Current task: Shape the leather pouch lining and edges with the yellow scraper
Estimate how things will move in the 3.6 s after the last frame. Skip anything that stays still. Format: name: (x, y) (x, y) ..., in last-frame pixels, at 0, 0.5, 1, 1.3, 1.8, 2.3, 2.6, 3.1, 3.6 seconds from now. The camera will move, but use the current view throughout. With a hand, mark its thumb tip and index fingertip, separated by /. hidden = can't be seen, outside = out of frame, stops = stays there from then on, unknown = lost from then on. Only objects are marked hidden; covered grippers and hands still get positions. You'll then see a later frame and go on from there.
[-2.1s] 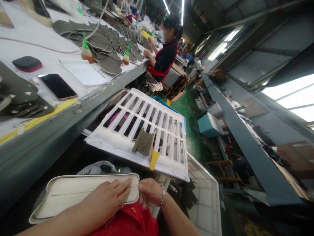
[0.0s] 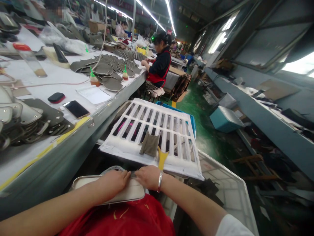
grey leather pouch with cream lining: (109, 190) (107, 190) (105, 189) (101, 188) (104, 188) (107, 187) (102, 191) (104, 190) (103, 186)
left hand: (120, 180)/(131, 174) (109, 176)/(118, 178) (95, 181)/(111, 176) (84, 178)/(96, 179) (71, 188)/(91, 178) (97, 191)/(103, 186) (120, 199)/(124, 197) (122, 193)/(123, 197) (120, 189)/(121, 193)
right hand: (135, 179)/(138, 178) (130, 176)/(127, 174) (114, 175)/(109, 176) (102, 175)/(97, 177) (86, 178)/(84, 179) (132, 173)/(128, 168) (138, 200)/(136, 198) (139, 194)/(140, 192) (130, 188)/(125, 203)

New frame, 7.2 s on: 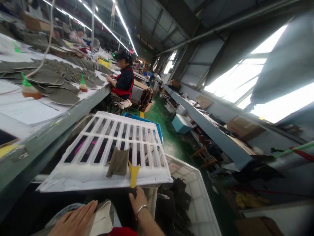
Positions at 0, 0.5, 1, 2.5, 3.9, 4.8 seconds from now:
grey leather pouch with cream lining: (86, 226) (80, 227) (72, 227) (76, 213) hidden (63, 230)
yellow scraper: (133, 174) (136, 169) (149, 166) (116, 192) (114, 194) (111, 206)
right hand: (132, 194)/(136, 188) (136, 181)/(141, 170) (151, 170)/(149, 173) (113, 191)/(115, 194) (102, 189)/(111, 195) (101, 196)/(109, 204)

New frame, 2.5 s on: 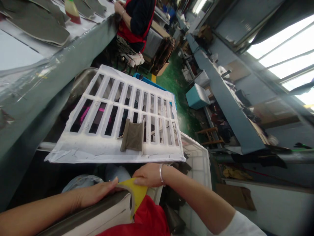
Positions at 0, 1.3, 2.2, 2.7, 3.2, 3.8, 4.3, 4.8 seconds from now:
grey leather pouch with cream lining: (91, 218) hidden outside outside outside outside outside outside
yellow scraper: (137, 189) (136, 192) (134, 209) (150, 189) outside outside outside outside
right hand: (133, 184)/(133, 182) (120, 181)/(130, 183) (120, 190)/(128, 193) (138, 173)/(141, 177) outside/(152, 229) outside/(145, 224) (134, 233)/(136, 224) (124, 228)/(130, 219)

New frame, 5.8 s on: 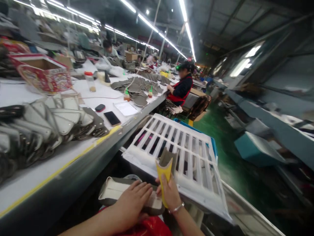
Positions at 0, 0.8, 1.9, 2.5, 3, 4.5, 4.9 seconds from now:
grey leather pouch with cream lining: (130, 195) (128, 189) (129, 194) (129, 193) (129, 198) (135, 191) (135, 194)
yellow scraper: (164, 180) (115, 167) (118, 176) (140, 184) outside (99, 211) (99, 218)
left hand: (145, 216)/(151, 189) (91, 174)/(112, 175) (98, 185)/(105, 181) (105, 176)/(113, 175) (100, 182)/(109, 177) (108, 173)/(114, 176) (110, 175)/(113, 177)
right hand: (161, 172)/(159, 176) (101, 166)/(111, 166) (102, 173)/(109, 175) (128, 172)/(135, 177) (110, 217)/(116, 223) (104, 202)/(94, 214) (101, 209)/(97, 214)

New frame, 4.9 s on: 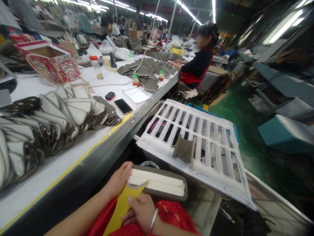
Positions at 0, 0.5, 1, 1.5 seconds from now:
grey leather pouch with cream lining: (156, 184) (155, 184) (154, 185) (148, 187)
yellow scraper: (124, 204) (131, 200) (138, 196) (215, 189)

